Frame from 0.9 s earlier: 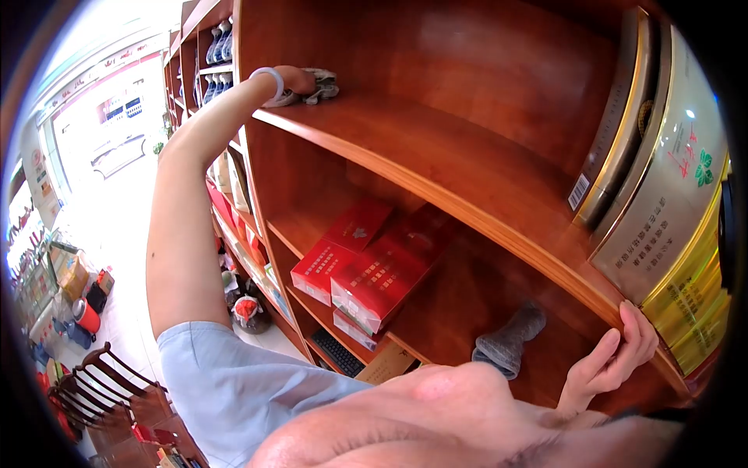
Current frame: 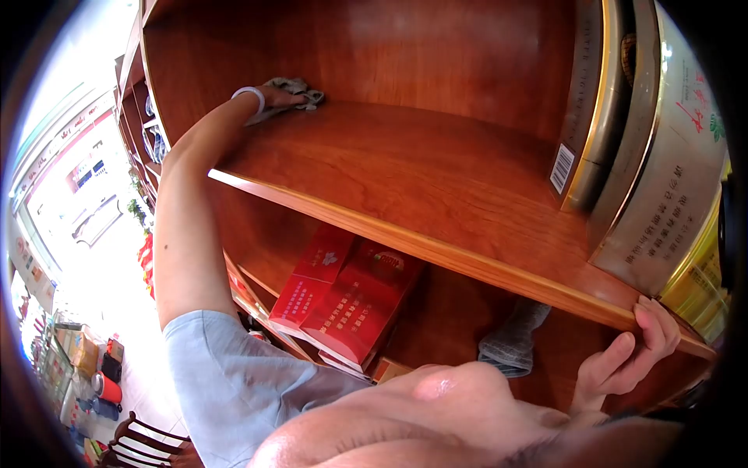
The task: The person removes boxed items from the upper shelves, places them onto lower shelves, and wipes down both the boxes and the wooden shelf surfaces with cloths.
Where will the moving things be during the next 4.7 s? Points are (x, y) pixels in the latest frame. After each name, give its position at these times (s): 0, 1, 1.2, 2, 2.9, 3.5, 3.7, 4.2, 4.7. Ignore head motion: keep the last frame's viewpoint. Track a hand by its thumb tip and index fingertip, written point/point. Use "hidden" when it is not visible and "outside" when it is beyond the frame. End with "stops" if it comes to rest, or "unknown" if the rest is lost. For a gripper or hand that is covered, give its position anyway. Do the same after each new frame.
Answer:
crumpled grey-green rag: (297, 95) (444, 91) (484, 82) (372, 106) (291, 135) (283, 151) (198, 146) (175, 229) (446, 443)
left hand: (308, 103)/(301, 93) (451, 102)/(459, 72) (477, 84)/(493, 62) (395, 103)/(398, 108) (302, 126)/(314, 133) (275, 177)/(270, 159) (194, 151)/(191, 150) (166, 228)/(159, 217) (445, 450)/(455, 424)
right hand: (622, 335)/(639, 306) (619, 328)/(636, 308) (625, 341)/(639, 308) (617, 321)/(638, 304) (628, 320)/(641, 303) (636, 337)/(643, 307) (642, 331)/(644, 302) (573, 394)/(584, 384) (445, 444)/(445, 413)

